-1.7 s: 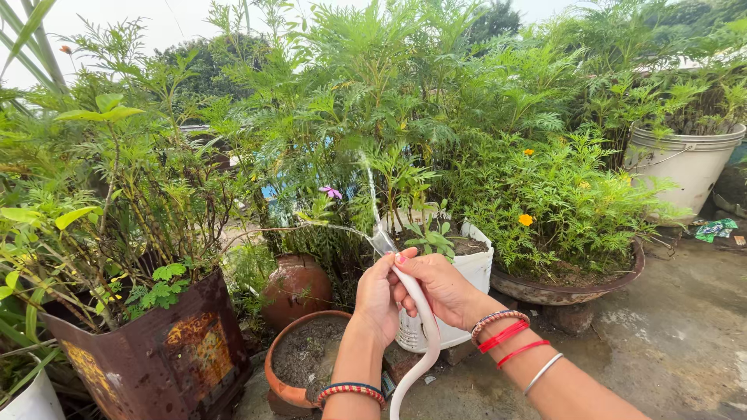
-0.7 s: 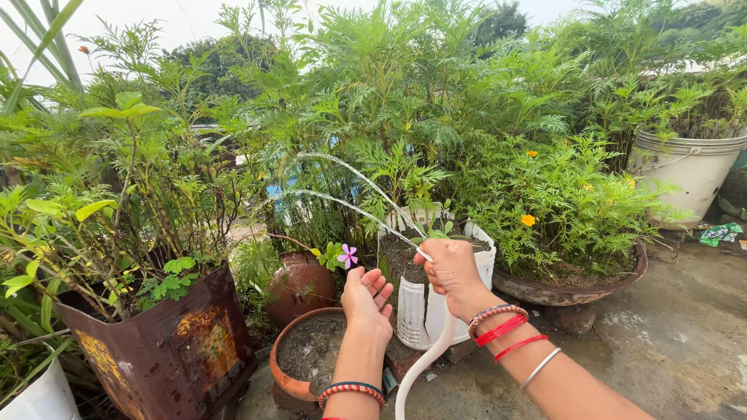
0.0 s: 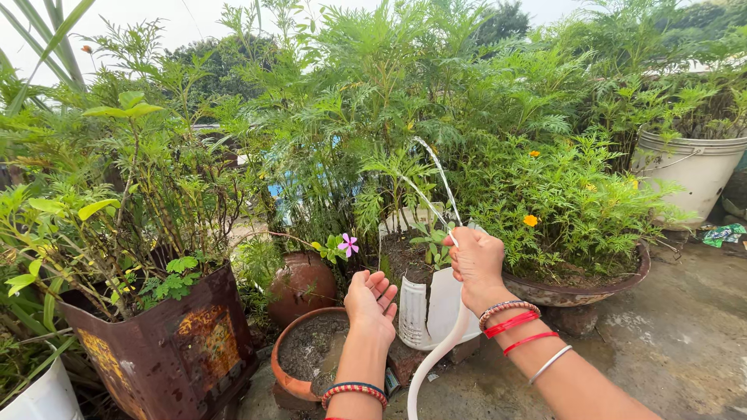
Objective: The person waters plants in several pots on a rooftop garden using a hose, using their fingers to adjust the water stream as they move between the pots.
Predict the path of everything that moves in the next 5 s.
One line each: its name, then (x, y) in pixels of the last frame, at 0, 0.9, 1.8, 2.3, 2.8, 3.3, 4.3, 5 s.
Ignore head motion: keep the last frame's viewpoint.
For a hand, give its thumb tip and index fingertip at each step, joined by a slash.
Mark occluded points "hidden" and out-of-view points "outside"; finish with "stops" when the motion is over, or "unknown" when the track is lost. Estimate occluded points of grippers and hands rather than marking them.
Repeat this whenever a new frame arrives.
white garden hose: (454, 336) (453, 339) (460, 339) (462, 336) (450, 338) (471, 333) (465, 331) (463, 333)
right hand: (453, 233)/(449, 243) (421, 248)/(422, 265) (439, 241)/(436, 257) (452, 231)/(447, 247) (409, 245)/(409, 263) (455, 227)/(452, 241) (424, 245)/(427, 263) (442, 229)/(438, 244)

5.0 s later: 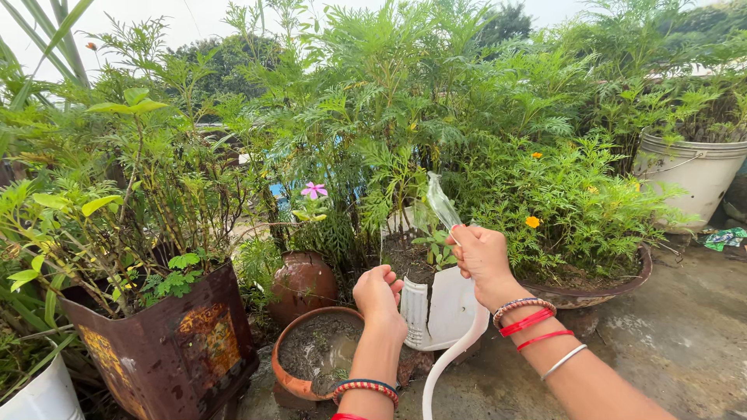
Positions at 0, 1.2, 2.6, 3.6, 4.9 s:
white garden hose: (473, 334) (467, 330) (450, 326) (433, 345) (446, 343)
left hand: (381, 268)/(389, 266) (428, 238)/(447, 245) (416, 235)/(433, 253) (374, 248)/(384, 257) (396, 255)/(403, 262)
right hand: (455, 228)/(451, 243) (438, 235)/(444, 256) (421, 227)/(429, 242) (443, 232)/(448, 231) (438, 247)/(441, 247)

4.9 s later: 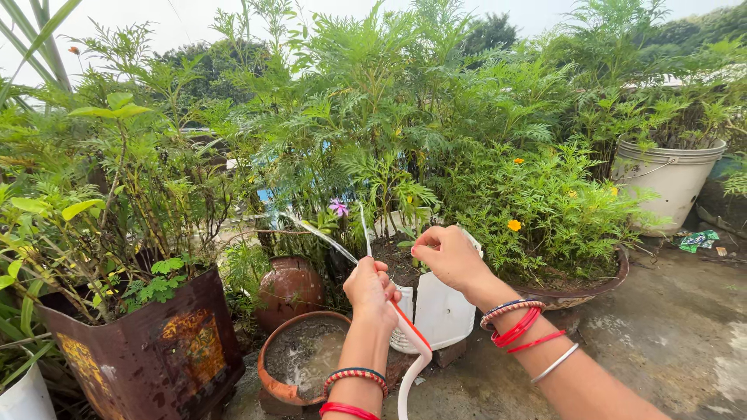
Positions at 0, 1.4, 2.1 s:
right hand: (414, 251)/(417, 252) (425, 256)/(427, 255) (433, 249)/(437, 248)

